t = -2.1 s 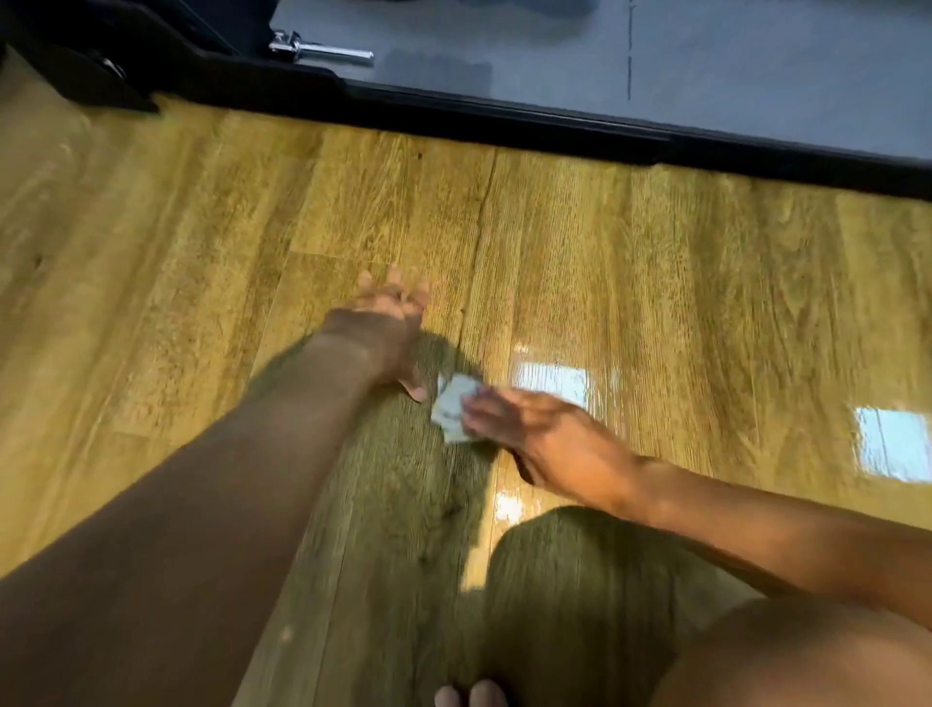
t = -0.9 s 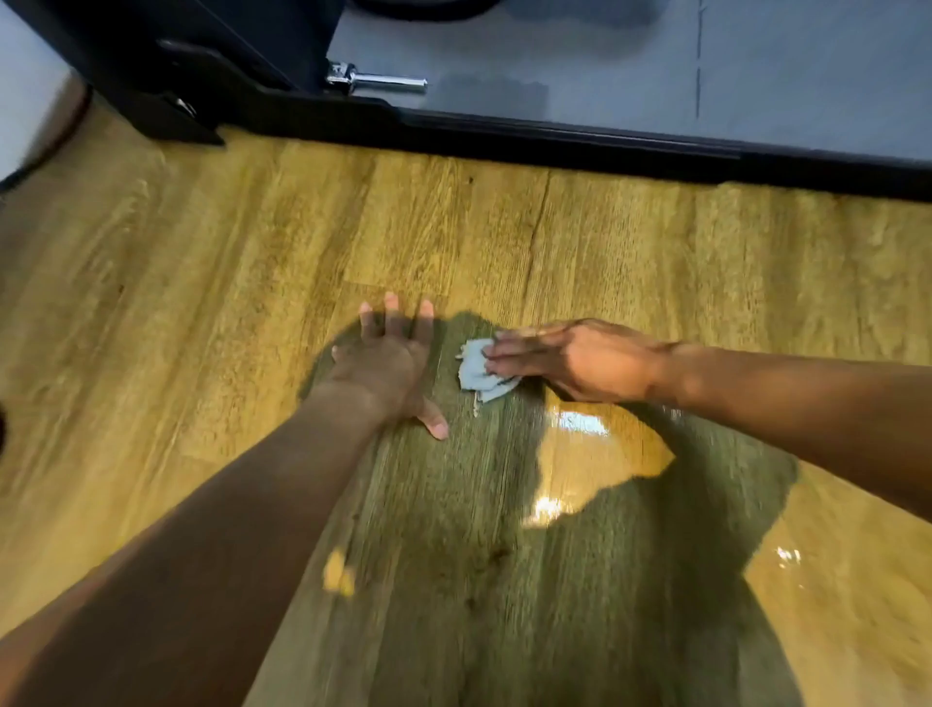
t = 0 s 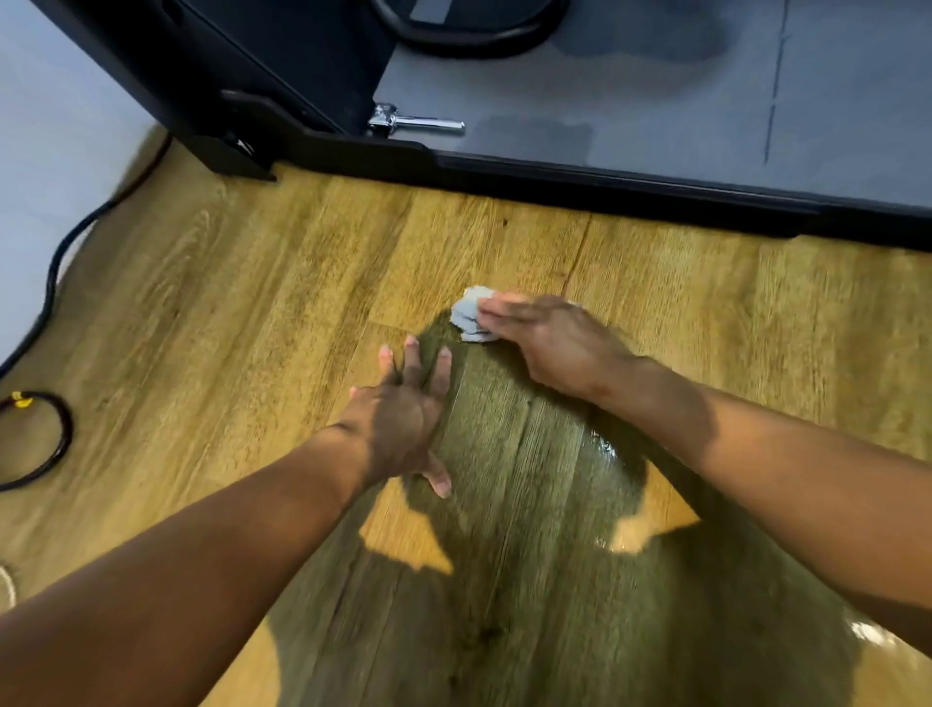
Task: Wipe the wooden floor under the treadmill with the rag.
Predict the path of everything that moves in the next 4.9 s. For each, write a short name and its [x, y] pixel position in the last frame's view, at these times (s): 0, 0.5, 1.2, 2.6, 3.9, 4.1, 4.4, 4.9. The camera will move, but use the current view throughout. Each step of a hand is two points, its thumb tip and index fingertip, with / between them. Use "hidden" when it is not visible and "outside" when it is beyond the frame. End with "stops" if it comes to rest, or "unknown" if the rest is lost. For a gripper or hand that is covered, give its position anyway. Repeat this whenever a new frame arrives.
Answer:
small white rag: [475, 315] [437, 401] [434, 403] [476, 268] [398, 353] [374, 362] [356, 403] [333, 398]
left hand: [451, 490]/[440, 345] [417, 470]/[401, 349] [391, 482]/[396, 358] [378, 487]/[370, 344] [370, 481]/[373, 353] [329, 470]/[341, 346] [322, 469]/[320, 342] [293, 465]/[318, 332]
right hand: [533, 338]/[483, 311] [493, 418]/[444, 400] [483, 423]/[433, 394] [508, 279]/[487, 266] [458, 352]/[398, 323] [401, 416]/[373, 395] [388, 423]/[355, 399] [377, 426]/[339, 402]

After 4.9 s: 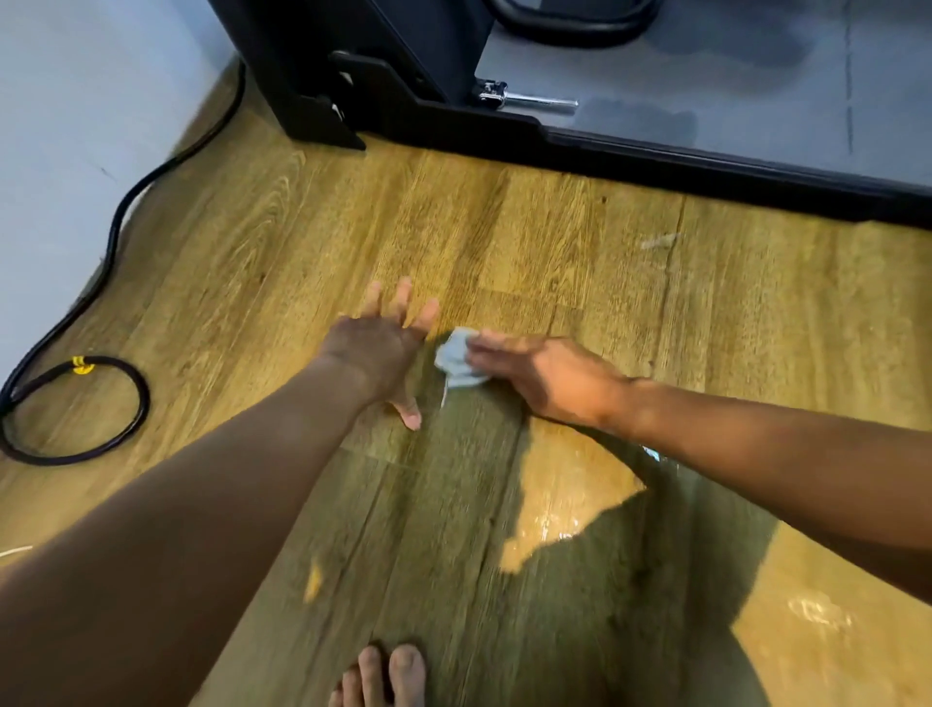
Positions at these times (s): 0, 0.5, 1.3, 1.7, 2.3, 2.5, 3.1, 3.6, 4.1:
small white rag: [460, 359] [506, 221] [472, 213] [445, 289] [422, 399] [412, 368] [377, 397] [382, 304] [370, 245]
left hand: [412, 428]/[430, 297] [416, 425]/[425, 287] [419, 426]/[422, 287] [417, 425]/[420, 289] [362, 409]/[381, 297] [346, 405]/[383, 294] [350, 402]/[358, 282] [342, 378]/[351, 280] [354, 404]/[354, 284]
right hand: [505, 386]/[466, 363] [539, 236]/[512, 208] [511, 230]/[481, 209] [507, 313]/[454, 286] [490, 398]/[423, 376] [473, 394]/[409, 367] [440, 423]/[376, 400] [444, 311]/[393, 289] [427, 260]/[381, 235]

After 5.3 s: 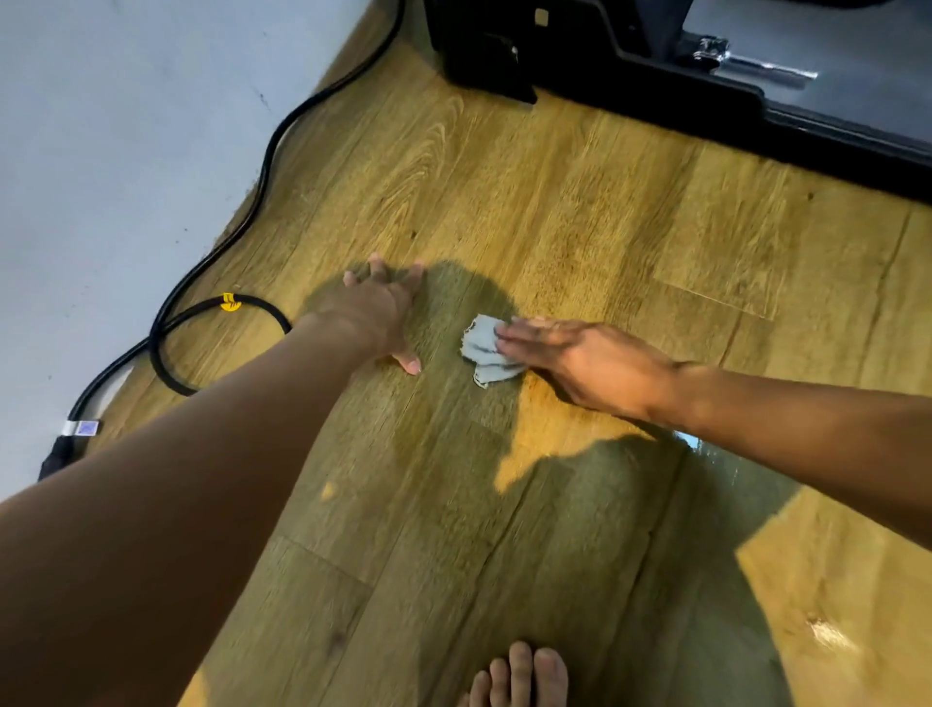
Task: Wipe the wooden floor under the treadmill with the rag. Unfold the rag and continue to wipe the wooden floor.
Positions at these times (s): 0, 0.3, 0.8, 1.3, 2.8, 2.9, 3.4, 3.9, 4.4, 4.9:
small white rag: [491, 350] [452, 507] [490, 223] [468, 184] [339, 426] [353, 347] [390, 420] [466, 355] [507, 335] [525, 325]
left hand: [413, 375]/[417, 260] [415, 372]/[423, 250] [417, 370]/[426, 248] [417, 367]/[426, 248] [293, 329]/[324, 281] [293, 328]/[323, 281] [315, 329]/[321, 292] [438, 341]/[435, 311] [473, 340]/[462, 321] [474, 301]/[485, 303]
right hand: [545, 369]/[496, 347] [511, 500]/[461, 455] [544, 262]/[503, 219] [517, 196]/[482, 179] [408, 406]/[344, 406] [413, 333]/[366, 320] [446, 414]/[381, 413] [494, 357]/[492, 334] [541, 327]/[547, 313] [561, 303]/[566, 302]

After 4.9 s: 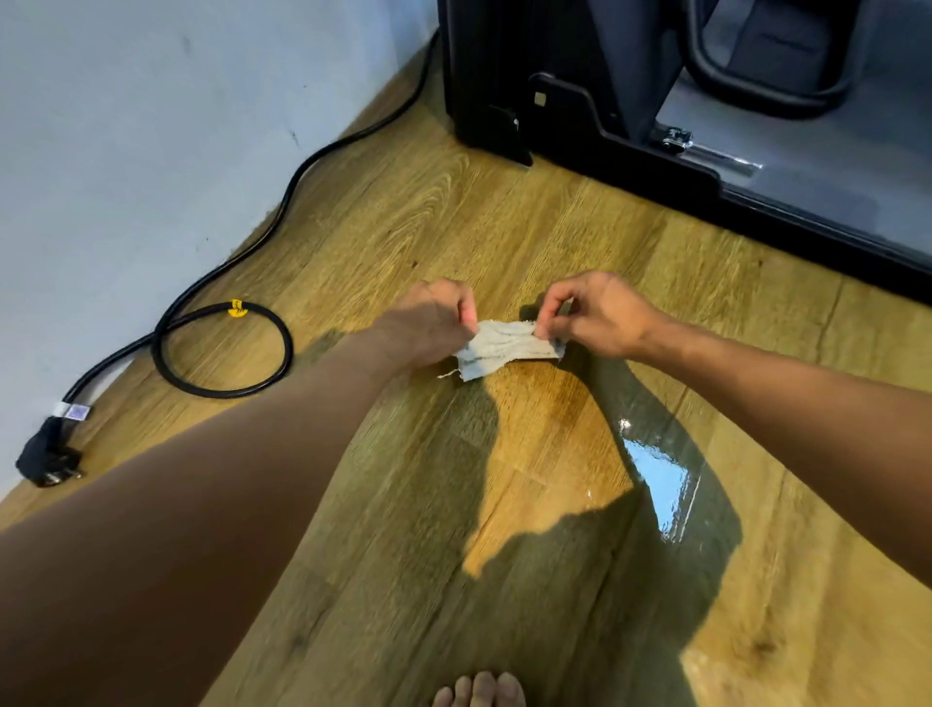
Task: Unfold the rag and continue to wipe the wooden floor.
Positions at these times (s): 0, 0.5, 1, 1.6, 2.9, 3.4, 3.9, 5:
small white rag: [508, 347] [530, 343] [529, 345] [528, 304] [521, 327] [501, 297] [499, 196] [352, 387]
left hand: [464, 322]/[474, 325] [487, 309]/[497, 309] [494, 367]/[489, 325] [481, 221]/[491, 218] [496, 344]/[488, 335] [417, 294]/[405, 269] [400, 314]/[385, 262] [333, 291]/[357, 262]
right hand: [542, 330]/[546, 329] [566, 323]/[567, 329] [549, 341]/[538, 314] [559, 221]/[554, 224] [554, 360]/[544, 350] [510, 311]/[479, 295] [494, 217]/[487, 192] [389, 385]/[346, 377]

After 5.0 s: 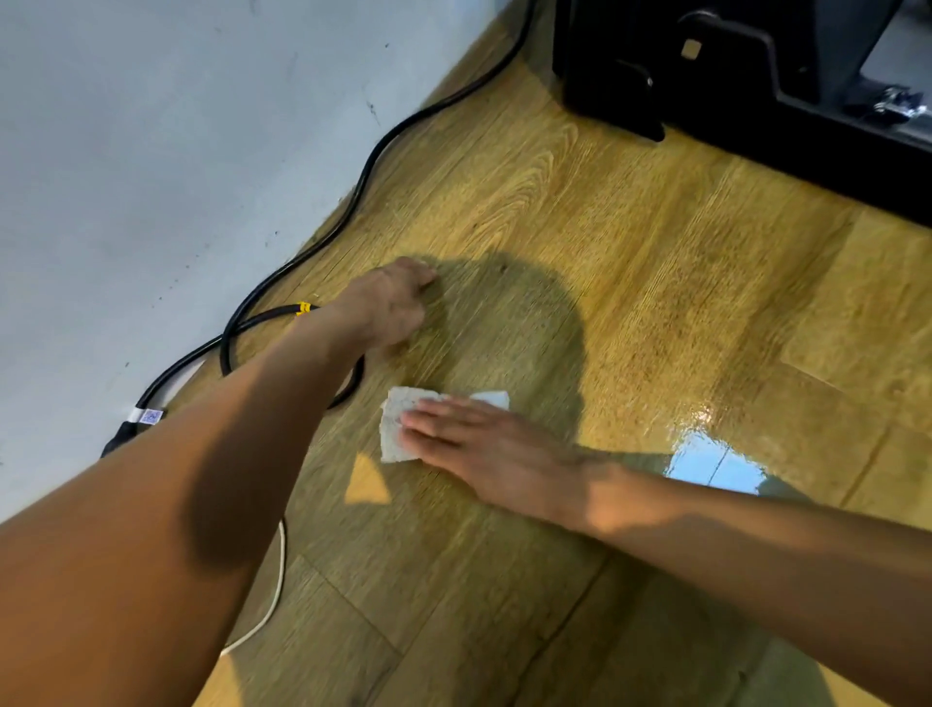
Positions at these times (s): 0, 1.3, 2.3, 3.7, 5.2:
small white rag: [425, 421] [612, 247] [651, 273] [655, 414] [781, 323]
left hand: [408, 300]/[437, 263] [497, 338]/[466, 264] [498, 343]/[465, 265] [593, 408]/[610, 293] [582, 408]/[609, 295]
right hand: [468, 423]/[418, 407] [621, 298]/[602, 264] [669, 329]/[633, 290] [704, 474]/[653, 422] [788, 404]/[764, 350]

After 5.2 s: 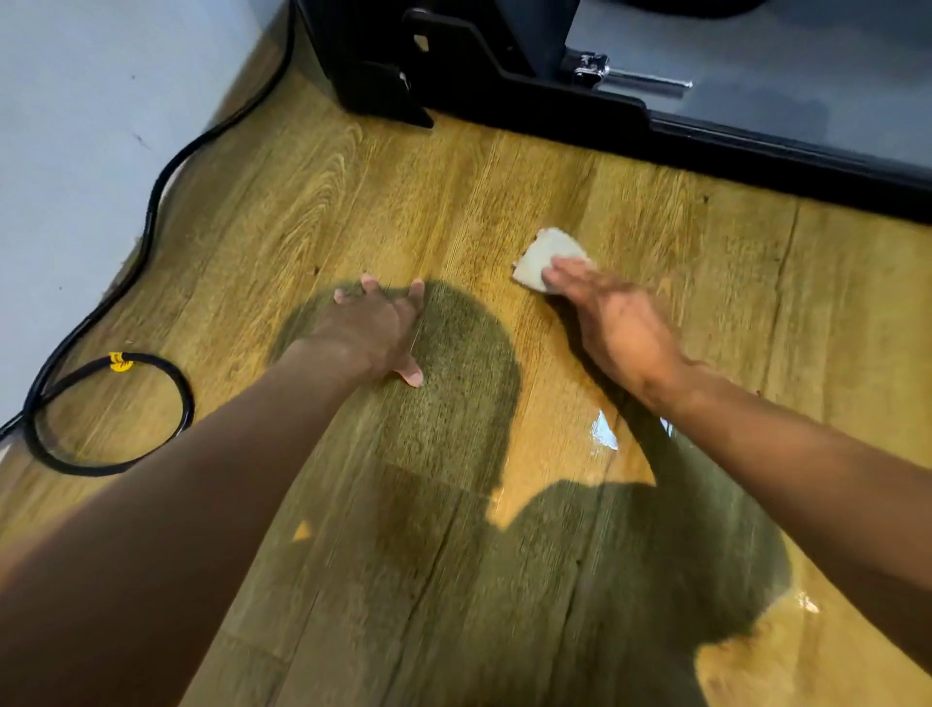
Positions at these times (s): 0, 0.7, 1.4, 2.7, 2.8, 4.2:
small white rag: [550, 262] [489, 557] [551, 390] [631, 232] [682, 191] [597, 477]
left hand: [417, 379]/[418, 273] [418, 379]/[418, 276] [510, 393]/[514, 285] [506, 402]/[509, 311] [503, 403]/[509, 310] [541, 400]/[568, 307]
right hand: [575, 328]/[545, 288] [547, 569]/[498, 560] [616, 420]/[566, 390] [674, 257]/[647, 232] [719, 218]/[695, 191] [676, 483]/[618, 432]

